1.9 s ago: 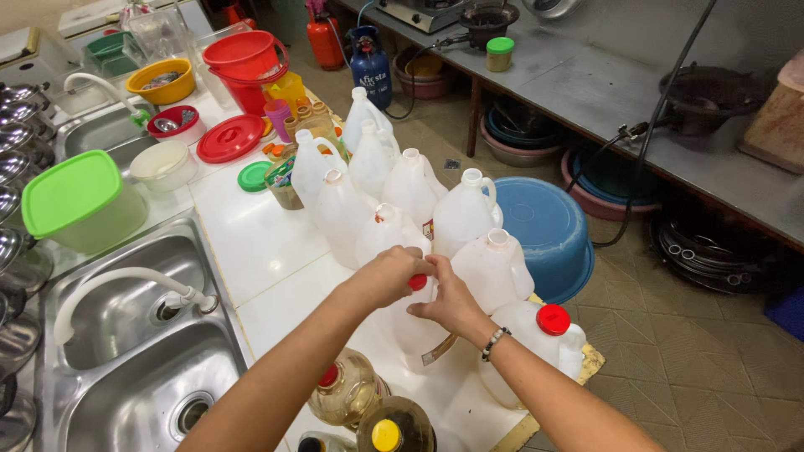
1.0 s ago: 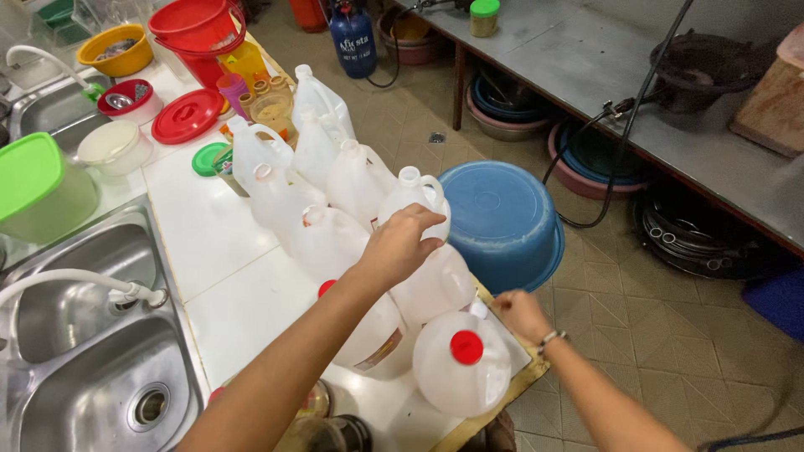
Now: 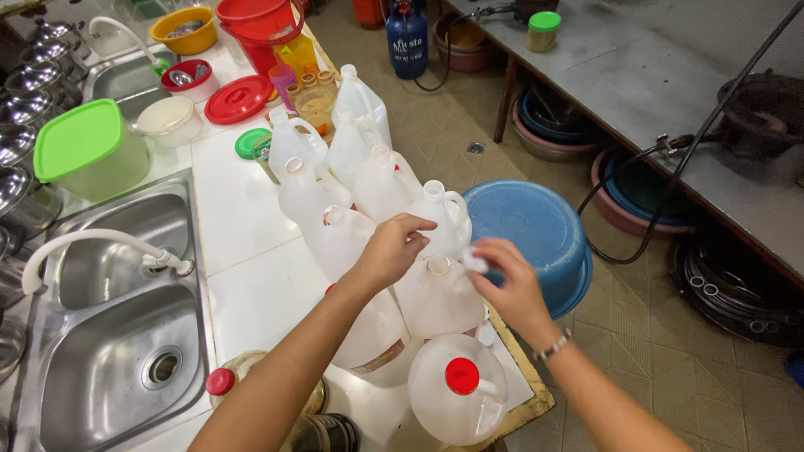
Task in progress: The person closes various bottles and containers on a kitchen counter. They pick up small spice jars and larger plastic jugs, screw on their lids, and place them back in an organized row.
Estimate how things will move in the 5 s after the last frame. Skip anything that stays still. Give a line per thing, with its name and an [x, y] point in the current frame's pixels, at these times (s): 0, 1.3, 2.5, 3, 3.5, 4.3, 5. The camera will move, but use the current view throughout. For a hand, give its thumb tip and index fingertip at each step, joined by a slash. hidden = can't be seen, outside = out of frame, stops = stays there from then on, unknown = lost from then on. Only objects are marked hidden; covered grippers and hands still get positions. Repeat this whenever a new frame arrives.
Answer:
white jug cap: [474, 261] [436, 264] [441, 267] [437, 267] stops
white jug cap: [485, 335] [485, 335] [485, 335] [485, 335] [482, 338] [437, 175] [431, 184]
left hand: [425, 243]/[433, 227] [427, 281]/[451, 260] [427, 275]/[453, 263] [452, 272]/[437, 257] [440, 250]/[422, 228] [426, 175]/[432, 161] [426, 202]/[437, 177]
right hand: [473, 278]/[477, 256] [434, 295]/[442, 257] [438, 296]/[441, 257] [444, 292]/[449, 254] [487, 358]/[483, 337] [436, 191]/[441, 169] [430, 212]/[445, 171]

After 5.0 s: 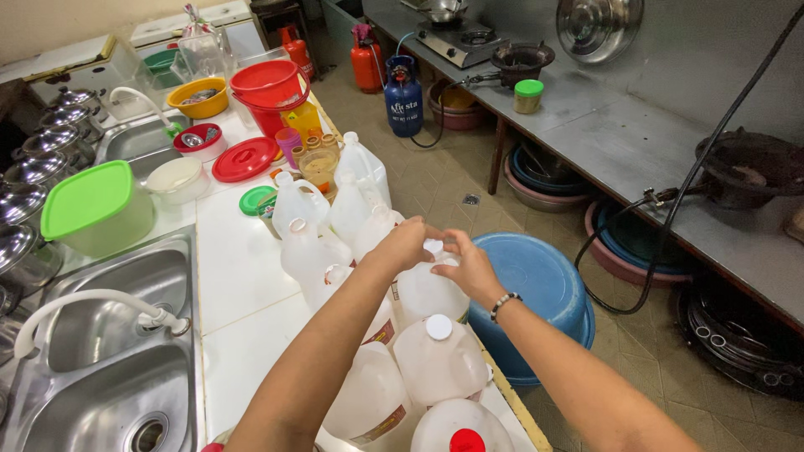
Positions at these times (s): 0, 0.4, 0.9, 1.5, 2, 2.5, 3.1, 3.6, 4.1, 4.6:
white jug cap: [433, 246] [440, 244] [435, 247] [436, 251] [426, 232] [335, 266] [339, 273] [336, 278] stops
left hand: [428, 262]/[439, 238] [452, 258]/[427, 243] [425, 266]/[442, 238] [429, 256]/[447, 247] [433, 244]/[419, 231] [333, 283]/[336, 258] [345, 290]/[341, 266] [338, 294]/[352, 270] [331, 293]/[350, 272] [333, 272]/[348, 256]
right hand: [433, 271]/[446, 232] [433, 270]/[440, 243] [432, 273]/[446, 238] [431, 273]/[443, 241] [431, 275]/[442, 242] [357, 282]/[356, 252] [343, 306]/[350, 274] [344, 306]/[355, 272] [343, 307]/[355, 266] [341, 306]/[349, 264]

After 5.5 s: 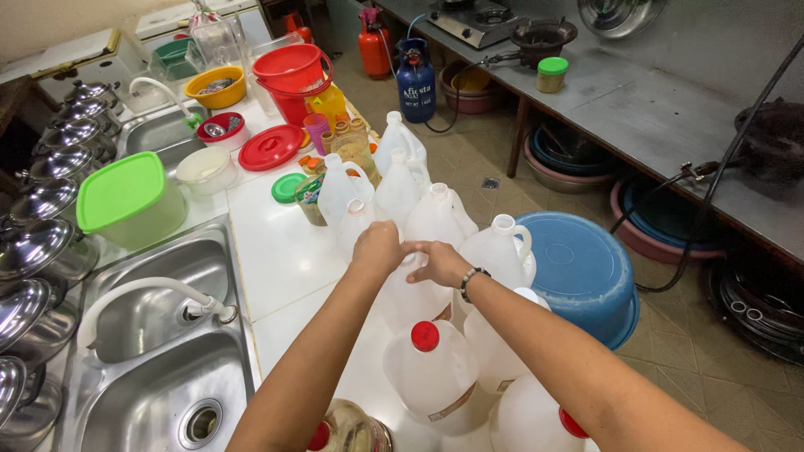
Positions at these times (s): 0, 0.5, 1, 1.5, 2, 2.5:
white jug cap: hidden hidden hidden hidden [566, 284] [488, 187]
left hand: [415, 247]/[389, 243] [405, 269]/[405, 250] [459, 249]/[454, 203] [530, 230]/[534, 194] [491, 212]/[490, 190] [466, 206]/[481, 177]
right hand: [413, 283]/[410, 253] [411, 283]/[415, 246] [509, 219]/[508, 216] [541, 348]/[530, 333] [553, 296]/[555, 277] [479, 203]/[480, 157]

